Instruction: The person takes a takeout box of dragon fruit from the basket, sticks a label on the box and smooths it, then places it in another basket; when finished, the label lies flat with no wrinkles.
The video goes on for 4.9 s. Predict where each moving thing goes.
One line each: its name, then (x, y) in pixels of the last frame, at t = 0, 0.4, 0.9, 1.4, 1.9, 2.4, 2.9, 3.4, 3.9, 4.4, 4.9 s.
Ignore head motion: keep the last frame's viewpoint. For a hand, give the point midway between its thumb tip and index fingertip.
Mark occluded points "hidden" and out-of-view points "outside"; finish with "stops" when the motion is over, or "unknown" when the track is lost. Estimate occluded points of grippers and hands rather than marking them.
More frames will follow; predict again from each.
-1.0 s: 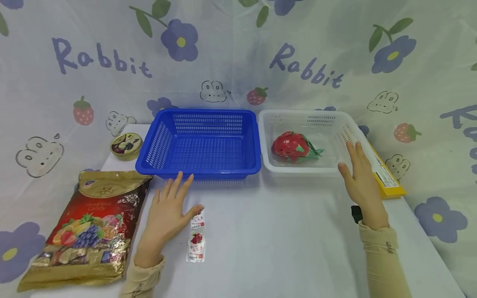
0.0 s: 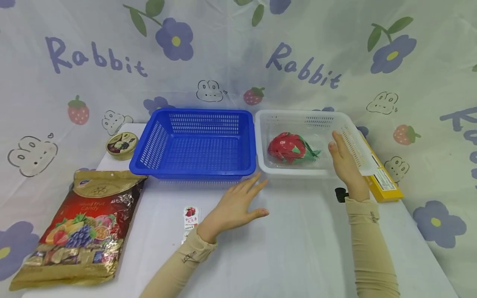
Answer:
clear takeout box of dragon fruit: (297, 147) (297, 147) (297, 147) (297, 147) (297, 147) (294, 145) (295, 144) (296, 142) (298, 142) (305, 138) (309, 136)
left hand: (264, 197) (272, 187) (272, 184) unknown
right hand: (332, 136) (326, 137) (325, 136) (321, 139) (320, 142) (319, 141) (323, 140) (323, 138) (327, 142) (338, 141) (344, 136)

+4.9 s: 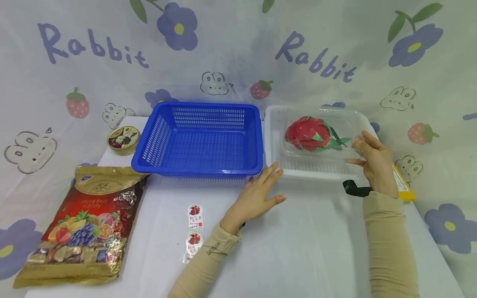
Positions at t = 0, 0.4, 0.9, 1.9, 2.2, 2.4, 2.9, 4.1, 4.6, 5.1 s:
clear takeout box of dragon fruit: (320, 134) (316, 132) (313, 137) (285, 164) (273, 178) (264, 188) (253, 216) (251, 225) (250, 225) (250, 229)
left hand: (281, 185) (276, 176) (269, 172) (247, 173) (235, 186) (225, 201) (212, 233) (212, 241) (212, 240) (203, 227)
right hand: (358, 135) (359, 133) (357, 141) (331, 169) (319, 184) (311, 195) (302, 220) (294, 229) (290, 230) (290, 228)

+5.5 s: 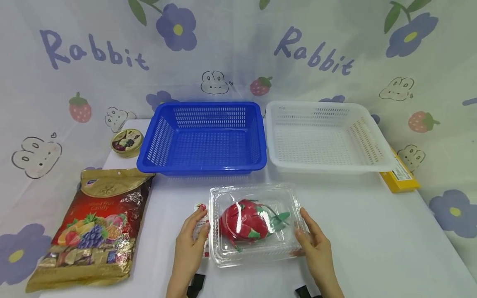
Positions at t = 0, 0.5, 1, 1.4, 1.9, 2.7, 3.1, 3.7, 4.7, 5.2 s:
dragon fruit label sticker: (202, 213) (202, 213) (199, 214) (193, 214) (183, 210) (184, 205) (201, 206) (223, 209) (266, 225) (265, 225)
label backing strip: (203, 231) (203, 231) (198, 230) (192, 229) (183, 228) (186, 225) (201, 227) (222, 229) (265, 245) (265, 245)
left hand: (202, 218) (201, 228) (193, 229) (189, 230) (179, 223) (179, 217) (195, 218) (216, 221) (266, 242) (270, 246)
right hand: (295, 221) (295, 222) (295, 223) (294, 224) (294, 225) (294, 225) (296, 226) (298, 222) (266, 241) (269, 240)

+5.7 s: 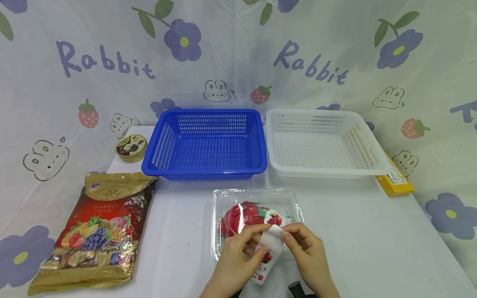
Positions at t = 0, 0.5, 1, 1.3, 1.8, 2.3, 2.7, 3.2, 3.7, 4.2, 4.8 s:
dragon fruit label sticker: (276, 224) (291, 221) (301, 214) (300, 211) (288, 207) (276, 200) (262, 211) (257, 212) stops
label backing strip: (268, 246) (261, 244) (194, 224) (178, 228) (182, 229) stops
left hand: (267, 242) (258, 241) (187, 215) (169, 216) (170, 217) (203, 219) (253, 231) (261, 238) (256, 247) (256, 243) (252, 217)
right hand: (278, 235) (298, 227) (310, 226) (308, 225) (292, 221) (274, 226) (262, 238) (257, 239) (257, 241) (261, 234) (256, 216)

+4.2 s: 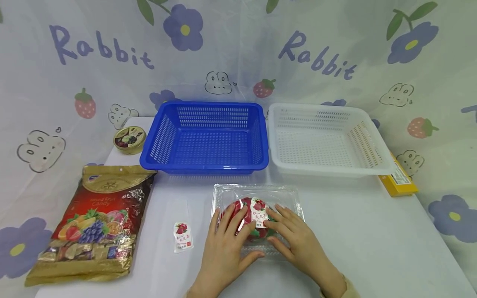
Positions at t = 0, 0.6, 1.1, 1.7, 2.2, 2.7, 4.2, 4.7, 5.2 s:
clear takeout box of dragon fruit: (258, 220) (258, 220) (258, 220) (258, 220) (258, 220) (256, 223) (221, 183) (217, 162) (213, 139)
dragon fruit label sticker: (259, 213) (259, 212) (259, 212) (259, 214) (259, 214) (260, 215) (221, 167) (217, 144) (212, 121)
left hand: (256, 242) (252, 215) (251, 213) (244, 214) (227, 222) (233, 243) (186, 209) (182, 180) (179, 150)
right hand: (261, 233) (256, 214) (258, 213) (269, 216) (284, 224) (284, 224) (262, 201) (261, 174) (257, 163)

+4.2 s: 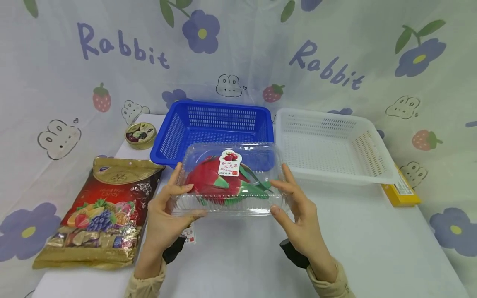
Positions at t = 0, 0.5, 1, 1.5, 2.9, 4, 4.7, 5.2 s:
clear takeout box of dragon fruit: (230, 178) (227, 157) (223, 136) (229, 125) (234, 125) (221, 132) (223, 137) (224, 139)
dragon fruit label sticker: (230, 163) (228, 141) (222, 119) (230, 108) (235, 109) (222, 118) (223, 128) (222, 130)
left hand: (194, 202) (192, 174) (190, 146) (201, 124) (211, 116) (197, 125) (198, 135) (196, 137)
right hand: (269, 198) (269, 172) (265, 161) (256, 167) (252, 175) stops

